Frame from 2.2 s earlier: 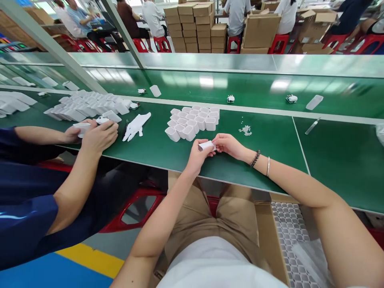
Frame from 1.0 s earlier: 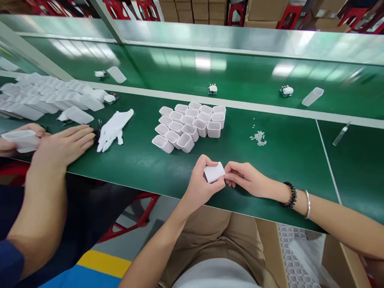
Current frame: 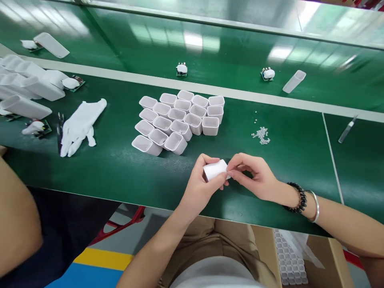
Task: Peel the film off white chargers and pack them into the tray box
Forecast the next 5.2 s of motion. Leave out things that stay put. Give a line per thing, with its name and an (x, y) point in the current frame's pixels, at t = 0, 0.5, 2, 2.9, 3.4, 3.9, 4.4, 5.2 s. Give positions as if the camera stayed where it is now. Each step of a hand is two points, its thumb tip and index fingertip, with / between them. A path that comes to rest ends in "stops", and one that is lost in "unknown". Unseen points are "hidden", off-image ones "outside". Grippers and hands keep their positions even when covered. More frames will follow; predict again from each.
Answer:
white charger shell: (215, 170) (218, 169) (215, 173) (216, 172) (217, 174) (219, 190) (222, 193) (214, 180)
left hand: (230, 173)/(217, 165) (231, 168)/(219, 162) (229, 176)/(218, 167) (229, 175)/(218, 168) (227, 178)/(218, 169) (226, 197)/(225, 183) (230, 202)/(228, 186) (224, 188)/(216, 175)
right hand: (228, 173)/(230, 175) (237, 166)/(233, 172) (229, 173)/(234, 174) (228, 174)/(233, 175) (227, 175)/(234, 178) (233, 199)/(238, 199) (238, 203)/(242, 205) (227, 188)/(233, 191)

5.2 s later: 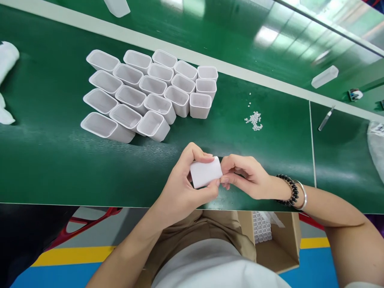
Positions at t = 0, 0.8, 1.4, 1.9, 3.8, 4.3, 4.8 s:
white charger shell: (206, 172) (207, 174) (207, 169) (207, 173) (235, 218) (234, 219) outside
left hand: (218, 181)/(208, 167) (213, 180)/(208, 169) (218, 177)/(207, 168) (212, 181)/(211, 169) (233, 186)/(232, 194) unknown
right hand: (221, 180)/(228, 183) (218, 179)/(222, 181) (220, 174)/(223, 179) (223, 178)/(223, 184) (222, 217)/(228, 208) (222, 217)/(228, 210) (228, 273)/(233, 251)

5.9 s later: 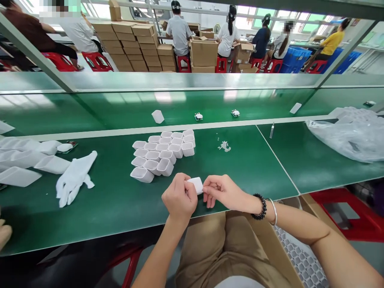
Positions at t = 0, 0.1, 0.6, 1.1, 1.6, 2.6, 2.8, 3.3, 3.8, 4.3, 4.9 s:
white charger shell: (196, 186) (195, 184) (201, 127) (220, 111) (180, 118) stops
white charger shell: (165, 167) (165, 167) (165, 167) (165, 167) (165, 166) (197, 190) (201, 180) (212, 152) (206, 158) (208, 159) (207, 154)
left hand: (181, 182)/(189, 183) (183, 181)/(190, 182) (169, 180)/(158, 173) (154, 180)/(153, 182) (160, 175)/(157, 167) (192, 190)/(197, 184) (199, 177)/(198, 178) (214, 151)/(210, 144) (214, 155)/(203, 155) (216, 158)/(206, 158) (210, 152)/(206, 152)
right hand: (201, 189)/(204, 195) (203, 188)/(205, 194) (208, 142)/(207, 132) (229, 119)/(232, 107) (217, 135)/(218, 136) (215, 141)/(216, 145) (210, 162)/(211, 165) (217, 146)/(218, 149) (216, 145)/(218, 150) (216, 150)/(216, 153) (217, 150)/(214, 152)

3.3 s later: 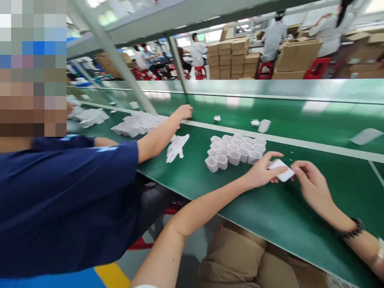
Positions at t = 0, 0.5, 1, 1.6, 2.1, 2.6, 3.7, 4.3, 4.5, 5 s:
white charger shell: (282, 170) (272, 172) (276, 174) (276, 169) (274, 169) (273, 170) (273, 171) (272, 172) stops
left hand: (288, 171)/(283, 161) (286, 174)/(270, 169) (288, 179)/(273, 173) (284, 170)/(275, 168) (284, 170)/(271, 167) (282, 169)/(269, 168) (281, 171)/(268, 170) (280, 171)/(268, 170) (281, 171)/(267, 170) (279, 174)/(267, 171)
right hand: (292, 166)/(292, 170) (294, 165)/(292, 172) (292, 170)/(289, 174) (293, 171)/(289, 172) (289, 172)/(286, 174) (288, 171)/(285, 174) (284, 169)/(284, 170) (282, 170)/(281, 170) (284, 170)/(280, 170) (282, 174)/(280, 174)

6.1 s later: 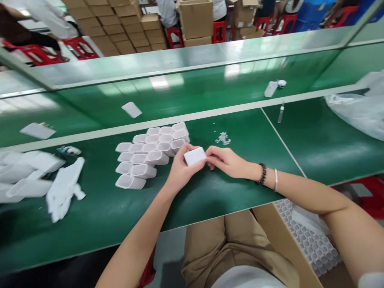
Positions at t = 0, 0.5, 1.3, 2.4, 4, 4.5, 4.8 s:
white charger shell: (195, 157) (211, 156) (156, 182) hidden (249, 77) (246, 82) (227, 83)
white charger shell: (130, 182) (130, 182) (130, 182) (130, 182) (130, 182) (130, 182) (133, 194)
right hand: (204, 159)/(207, 164) (204, 162)/(210, 164) (204, 163)/(209, 169) (227, 130)/(232, 110) (246, 92)/(250, 85) (244, 86)/(250, 72) (233, 125)/(231, 116)

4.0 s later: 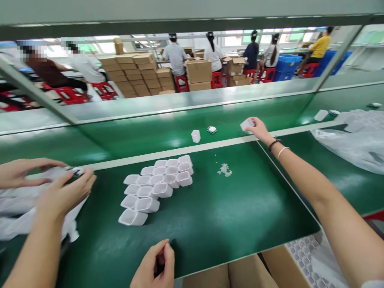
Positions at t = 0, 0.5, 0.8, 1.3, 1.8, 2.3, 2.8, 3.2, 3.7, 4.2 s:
white charger shell: (247, 125) (245, 124) (233, 135) stops
white charger shell: (133, 218) (133, 218) (139, 229) (172, 243) (182, 225) (196, 210) (190, 210) (184, 213) stops
left hand: (166, 245)/(167, 244) (146, 233)/(129, 228) (143, 233)/(142, 239) (169, 234)/(171, 228) (181, 216)/(182, 213) (200, 207)/(196, 201) (195, 209)/(189, 201) (184, 207)/(184, 206) stops
right hand: (245, 128)/(248, 124) (244, 123)/(247, 113) (236, 157)/(234, 148) (229, 164)/(229, 165) (229, 165)/(228, 167) (230, 164)/(229, 165) (229, 164)/(230, 168) (194, 202)/(195, 210) (190, 211)/(191, 216) (193, 209)/(192, 215)

